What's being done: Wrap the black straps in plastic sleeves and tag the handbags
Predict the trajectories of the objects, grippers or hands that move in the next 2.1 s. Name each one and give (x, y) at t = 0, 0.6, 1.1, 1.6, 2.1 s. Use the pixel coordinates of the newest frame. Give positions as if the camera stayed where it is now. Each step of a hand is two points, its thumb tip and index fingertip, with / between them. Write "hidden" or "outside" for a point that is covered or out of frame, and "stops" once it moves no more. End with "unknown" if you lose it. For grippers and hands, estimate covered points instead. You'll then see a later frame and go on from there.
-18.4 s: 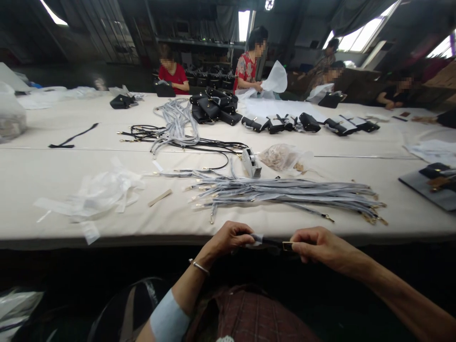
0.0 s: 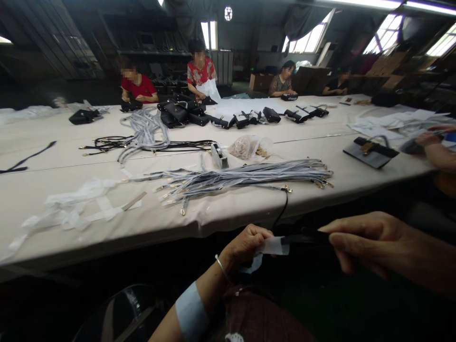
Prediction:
black strap with gold clasps: (310, 237) (295, 238) (288, 231) (282, 236) (279, 238)
translucent plastic sleeve: (271, 247) (277, 246) (259, 234) (261, 244) (255, 247)
left hand: (262, 237)/(273, 252) (274, 244)/(275, 242) (263, 232)/(263, 230) (272, 244)/(269, 242) (268, 248)/(270, 241)

